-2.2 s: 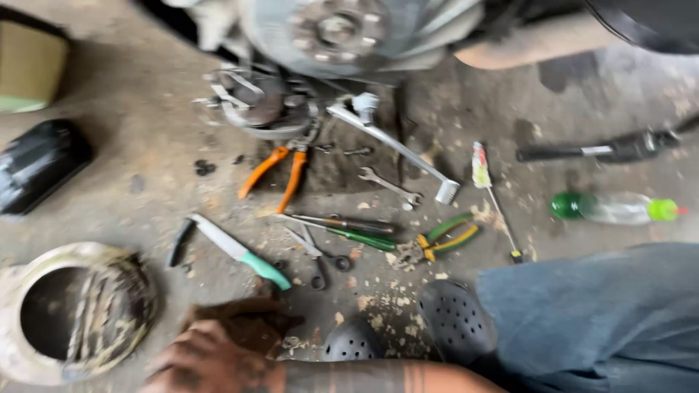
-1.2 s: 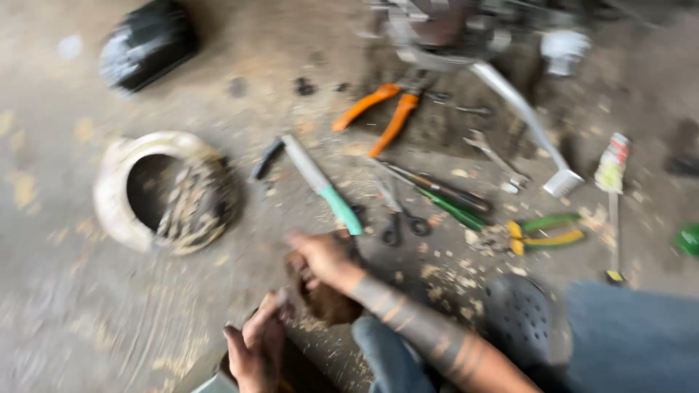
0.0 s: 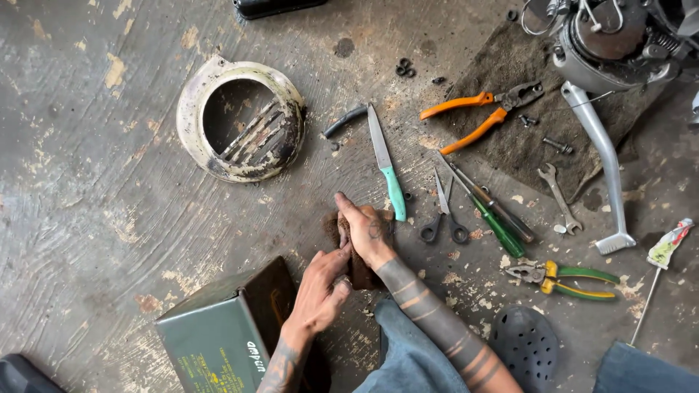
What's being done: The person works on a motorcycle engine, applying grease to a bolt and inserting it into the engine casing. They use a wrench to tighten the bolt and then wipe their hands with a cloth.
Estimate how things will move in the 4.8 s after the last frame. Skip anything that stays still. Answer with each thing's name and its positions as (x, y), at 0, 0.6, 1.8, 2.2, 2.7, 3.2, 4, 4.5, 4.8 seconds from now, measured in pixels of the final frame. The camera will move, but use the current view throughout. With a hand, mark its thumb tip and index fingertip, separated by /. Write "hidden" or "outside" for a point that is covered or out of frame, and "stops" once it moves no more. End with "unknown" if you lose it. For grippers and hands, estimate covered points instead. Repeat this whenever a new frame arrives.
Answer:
brown cloth rag: (352, 249) (343, 233) (352, 238) (382, 240) (354, 232) (382, 240) (353, 239) (366, 235) (366, 240)
left hand: (348, 286)/(349, 247) (314, 267)/(381, 247) (307, 253)/(359, 240) (282, 258)/(341, 266) (298, 269)/(364, 255) (312, 265)/(354, 241) (336, 298)/(386, 257) (324, 269)/(346, 287) (271, 258)/(349, 228)
right hand: (342, 196)/(342, 230) (327, 215)/(341, 217) (351, 188)/(347, 223) (308, 243)/(322, 238) (369, 179)/(355, 203) (330, 199)/(344, 230) (382, 180)/(371, 216) (328, 211)/(338, 239) (409, 172)/(383, 199)

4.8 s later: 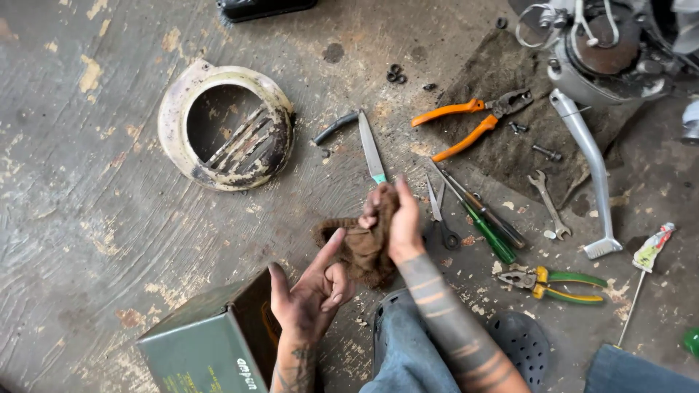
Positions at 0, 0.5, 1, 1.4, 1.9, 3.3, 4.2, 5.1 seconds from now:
brown cloth rag: (364, 245) (329, 236) (313, 250) (344, 246) (358, 239) (313, 243) (304, 243) (309, 241)
short black rubber hose: (335, 126) (335, 126) (335, 126) (335, 126) (335, 126) (344, 139) (347, 131) (347, 141)
left hand: (269, 267)/(347, 233) (337, 289)/(358, 293) (290, 238)/(325, 324) (366, 263)/(398, 311) (310, 252)/(308, 242) (277, 220)/(277, 205) (278, 227)/(280, 210) (283, 225)/(285, 210)
right hand: (405, 176)/(381, 203) (327, 215)/(346, 241) (317, 232)/(315, 248) (332, 182)/(335, 219) (306, 268)/(302, 208) (341, 132)/(335, 124) (350, 125)/(349, 130) (331, 153)/(326, 151)

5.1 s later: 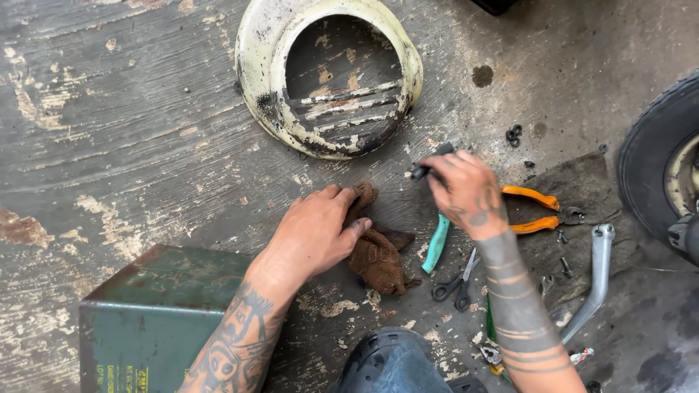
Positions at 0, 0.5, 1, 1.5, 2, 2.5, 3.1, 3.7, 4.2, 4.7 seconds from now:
brown cloth rag: (378, 255) (379, 254) (378, 255) (393, 263) (393, 252) (404, 259) (350, 232) (367, 239) (393, 253) (355, 245)
short black rubber hose: (433, 162) (422, 161) (442, 134) (477, 140) stops
black-handled scissors: (464, 278) (464, 278) (464, 278) (464, 278) (464, 278) (464, 278) (458, 310) (440, 318) stops
green-handled screwdriver: (490, 317) (490, 317) (490, 317) (490, 317) (490, 317) (490, 317) (490, 317) (460, 296) (447, 303) (447, 303)
brown-handled screwdriver: (490, 287) (490, 287) (490, 287) (490, 287) (490, 287) (490, 287) (490, 287) (459, 287) (450, 292) (450, 292)
small black rubber ring: (411, 166) (411, 166) (411, 166) (495, 158) (537, 154) (524, 162) stops
small black rubber ring: hidden hidden hidden hidden hidden hidden (483, 272) (483, 272) (522, 189) (519, 150)
left hand: (361, 223)/(350, 196) (369, 238)/(354, 213) (368, 237)/(354, 211) (377, 242)/(357, 216) (377, 231)/(364, 205) (392, 237)/(376, 208) (333, 207)/(330, 181) (351, 220)/(341, 192) (379, 235)/(362, 204) (329, 223)/(326, 194)
right hand: (429, 171)/(423, 163) (419, 152)/(412, 130) (440, 142)/(442, 128) (486, 157)/(488, 149) (539, 165)/(543, 145) (450, 288)/(481, 289) (450, 334)/(463, 318) (488, 288)/(498, 277) (526, 187)/(528, 183) (496, 374)/(492, 348)

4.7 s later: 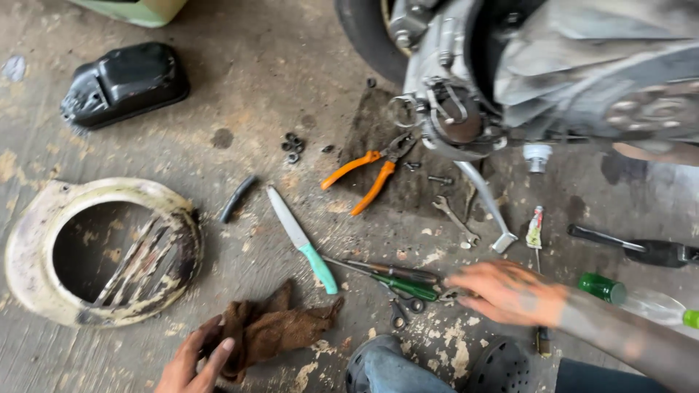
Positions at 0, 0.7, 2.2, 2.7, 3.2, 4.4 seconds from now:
brown cloth rag: (275, 330) (300, 330) (332, 322) (315, 324) (310, 326) (309, 328)
green and yellow pliers: (464, 293) (488, 285) stops
left hand: (227, 349)/(218, 325) (235, 336)/(227, 336) (315, 356)/(303, 343) (299, 374)/(284, 360) stops
right hand: (471, 304)/(451, 286) (521, 340)/(503, 331) (485, 343)/(477, 336) (483, 338)/(474, 331) (484, 336)/(475, 329) (474, 339)/(464, 332)

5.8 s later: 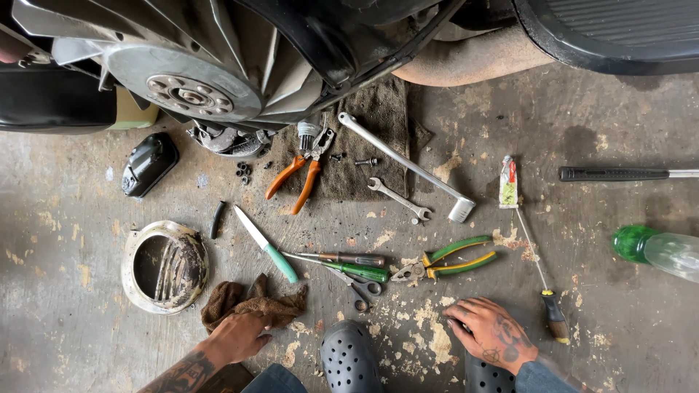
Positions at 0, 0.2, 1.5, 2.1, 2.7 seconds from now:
brown cloth rag: (251, 306) (251, 305) (256, 302) (279, 307) (279, 307)
left hand: (268, 338)/(271, 324) (269, 338)/(271, 324) (272, 333)/(278, 322) (370, 251)/(372, 239) (346, 229)/(345, 227)
right hand: (452, 322)/(447, 313) (453, 322)/(447, 314) (454, 323)/(451, 311) (451, 233)/(446, 226) (436, 216)/(428, 207)

